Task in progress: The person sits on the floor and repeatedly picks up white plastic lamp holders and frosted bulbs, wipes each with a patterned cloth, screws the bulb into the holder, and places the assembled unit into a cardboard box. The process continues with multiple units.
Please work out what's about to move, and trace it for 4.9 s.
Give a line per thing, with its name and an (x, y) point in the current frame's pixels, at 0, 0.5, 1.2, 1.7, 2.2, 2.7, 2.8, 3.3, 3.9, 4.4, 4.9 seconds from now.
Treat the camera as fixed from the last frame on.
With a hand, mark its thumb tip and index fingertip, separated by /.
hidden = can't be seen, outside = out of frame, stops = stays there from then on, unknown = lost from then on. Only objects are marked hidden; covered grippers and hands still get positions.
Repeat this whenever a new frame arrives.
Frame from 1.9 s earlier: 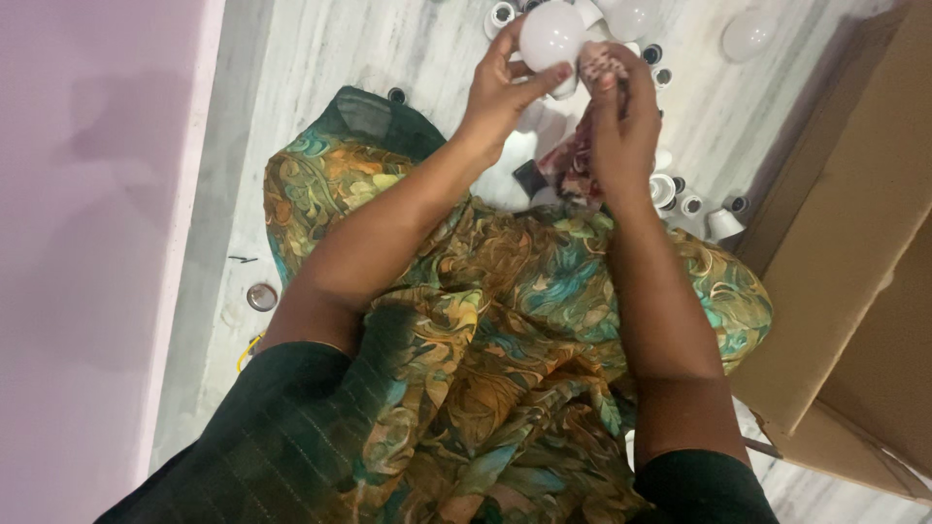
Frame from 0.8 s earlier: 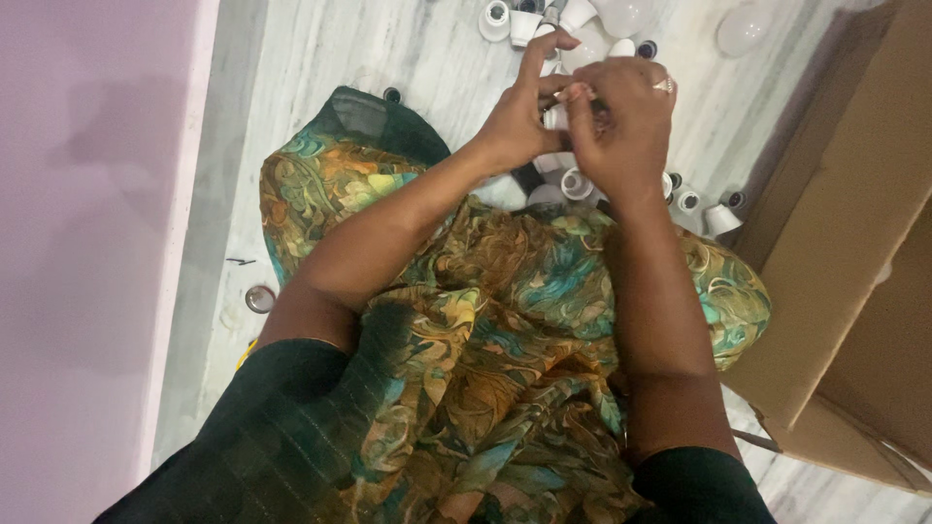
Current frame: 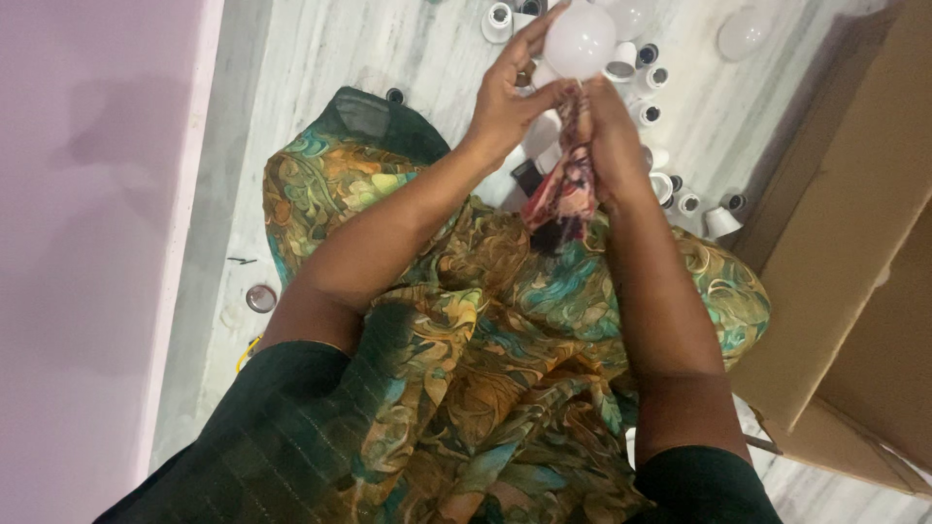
red and pink patterned cloth: (568, 182) (608, 183) (872, 271) (846, 216) (592, 52) (596, 141) (593, 141) (573, 130) (561, 164) (577, 164) (571, 82)
frosted white bulb: (580, 41) (610, 70) hidden hidden hidden hidden hidden hidden hidden hidden hidden
frosted white bulb: (542, 135) (542, 135) (542, 135) (598, 181) (606, 107) (538, 97) (576, 99) (601, 84) (630, 81) (639, 116) (640, 114)
left hand: (568, 88)/(555, 13) (588, 104)/(593, 41) (564, 175)/(585, 119) (570, 161)/(593, 120) (554, 86)/(562, 51) (575, 131)/(585, 77) (575, 117)/(579, 66) (569, 113)/(571, 58) (583, 109)/(587, 40) (585, 135)/(576, 56) (569, 93)/(582, 82)
right hand: (599, 81)/(572, 86) (584, 90)/(635, 31) (875, 225)/(926, 223) outside (555, 101)/(582, 57) (650, 70)/(620, 42) (655, 69)/(623, 36) (603, 96)/(622, 35) (632, 74)/(595, 71) (661, 59)/(628, 86) (579, 103)/(573, 72)

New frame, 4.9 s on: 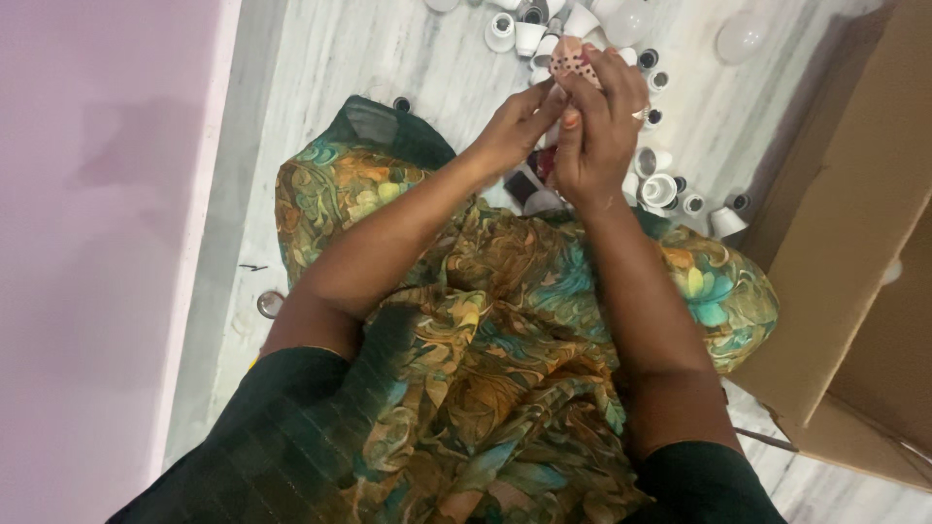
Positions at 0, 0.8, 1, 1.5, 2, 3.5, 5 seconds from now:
red and pink patterned cloth: (565, 87) (562, 169) (540, 173) (579, 151) outside (600, 144) (605, 139)
frosted white bulb: (583, 102) (580, 99) (570, 68) (628, 29) hidden hidden hidden
white plastic lamp holder: hidden hidden hidden (516, 150) (528, 147) (610, 84) (587, 78)
left hand: (566, 99)/(579, 89) (577, 146)/(577, 61) (573, 120)/(557, 38) (565, 93)/(555, 42) (519, 143)/(531, 128) (581, 89)/(597, 74) (580, 71)/(589, 71)
right hand: (573, 108)/(567, 79) (636, 82)/(590, 77) (620, 84)/(561, 85) (615, 83)/(608, 90) (907, 155)/(915, 160) (655, 51)/(608, 66) (598, 91)/(605, 67)

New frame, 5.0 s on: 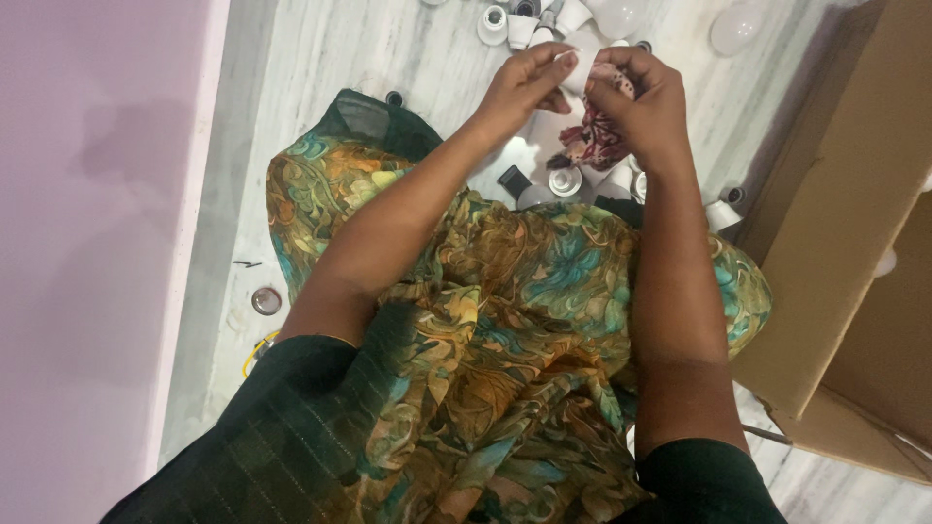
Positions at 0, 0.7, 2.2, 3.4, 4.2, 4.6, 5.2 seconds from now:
red and pink patterned cloth: (597, 131) (595, 127) (883, 279) (546, 104) (583, 156) (576, 163) (650, 107)
white plastic lamp holder: hidden hidden (543, 76) hidden (605, 89) (597, 69) (558, 81)
left hand: (571, 63)/(581, 63) (573, 67)/(581, 41) (532, 104)/(561, 64) (551, 91)/(563, 95) (575, 94)/(591, 82) (571, 78)/(590, 75) (570, 76)/(557, 62)
right hand: (589, 83)/(596, 59) (600, 72)/(611, 53) (885, 136)/(886, 135) (568, 124)/(572, 57) (632, 95)/(601, 81) (600, 104)/(573, 100) (661, 72)/(674, 56)

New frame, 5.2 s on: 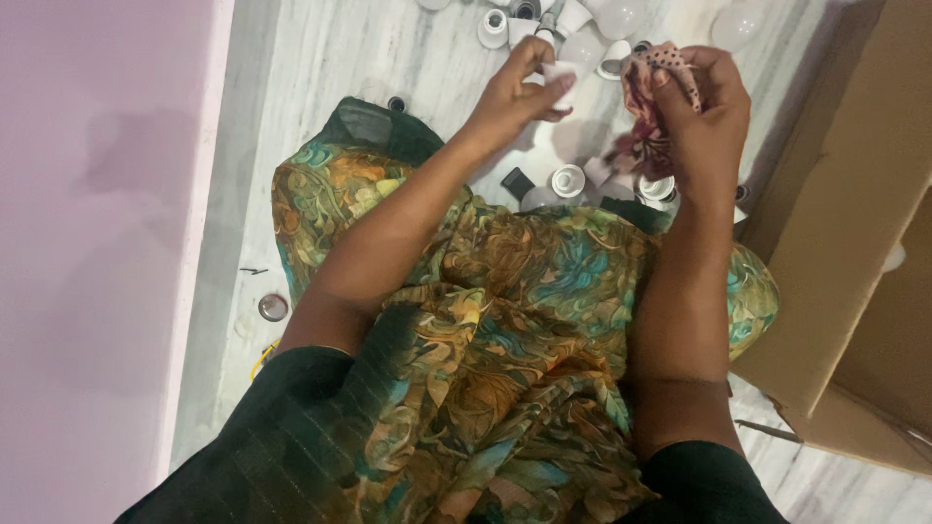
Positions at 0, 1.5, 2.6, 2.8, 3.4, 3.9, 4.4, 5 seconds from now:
red and pink patterned cloth: (650, 109) (638, 132) (773, 134) (682, 101) (533, 166) (558, 191) (600, 145) (561, 149)
white plastic lamp holder: (558, 84) (576, 75) hidden hidden hidden hidden hidden hidden
white plastic lamp holder: (568, 180) (568, 180) (578, 137) (593, 112) (563, 103) (594, 94) (553, 103) (546, 113)
left hand: (569, 79)/(556, 65) (574, 107)/(584, 55) (563, 147)/(565, 145) (588, 119)/(580, 112) (542, 109)/(554, 95) (567, 101)/(576, 89) (568, 122)/(549, 71) (565, 107)/(567, 113)
right hand: (660, 74)/(673, 57) (631, 100)/(635, 90) (802, 123)/(832, 87) (702, 102)/(714, 71) (550, 108)/(592, 50) (563, 119)/(565, 105) (605, 110)/(613, 77) (553, 135)/(573, 89)

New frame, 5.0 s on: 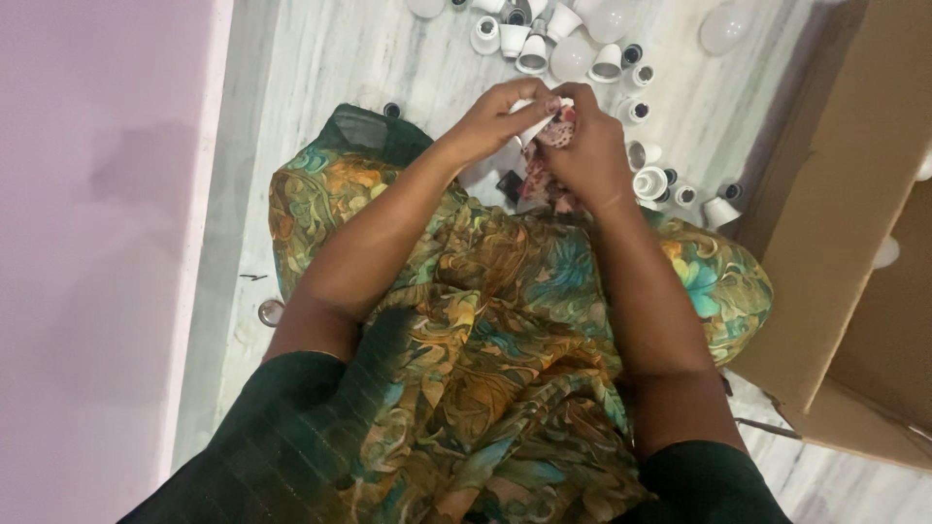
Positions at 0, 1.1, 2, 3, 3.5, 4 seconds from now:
red and pink patterned cloth: (550, 153) (607, 129) (841, 225) (677, 98) (566, 54) (603, 130)
white plastic lamp holder: (534, 118) (535, 76) hidden hidden hidden hidden
frosted white bulb: (532, 204) (532, 204) hidden (568, 108) (578, 112) (589, 116)
left hand: (554, 112)/(556, 118) (530, 84)/(531, 56) (538, 204)/(559, 205) (575, 124)/(562, 81) (554, 87)/(558, 67) (573, 133)/(583, 84)
right hand: (543, 139)/(561, 94) (593, 106)/(603, 86) (889, 204)/(905, 190) (680, 79)/(720, 55) (556, 88)/(581, 42) (636, 63)/(610, 55)

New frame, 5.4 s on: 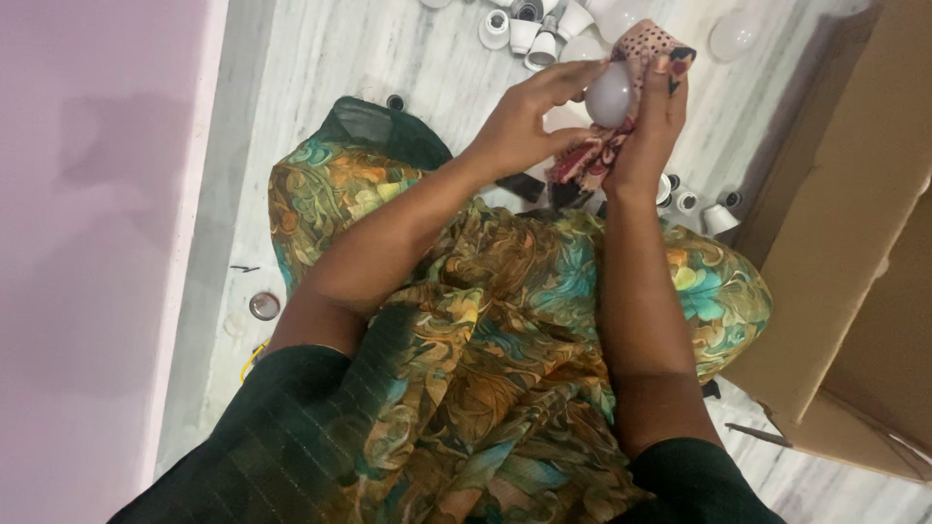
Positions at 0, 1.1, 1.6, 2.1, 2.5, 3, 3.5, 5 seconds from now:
red and pink patterned cloth: (629, 102) (667, 96) (603, 123) (581, 167) (616, 113) (584, 89) (556, 112) (546, 122)
frosted white bulb: (609, 95) (584, 51) (574, 67) (579, 92) (593, 82) (556, 47) stops
left hand: (592, 136)/(601, 64) (585, 99)/(571, 23) (564, 71)/(569, 36) (572, 110)/(588, 52) (582, 119)/(587, 45) (548, 56)/(549, 11) (562, 86)/(569, 15) (554, 98)/(556, 15)
right hand: (668, 66)/(649, 49) (711, 67)/(686, 49) (610, 104)/(622, 64) (585, 116)/(587, 82) (602, 94)/(625, 66) (568, 106)/(604, 64) (543, 117)/(574, 65) (535, 128)/(563, 67)

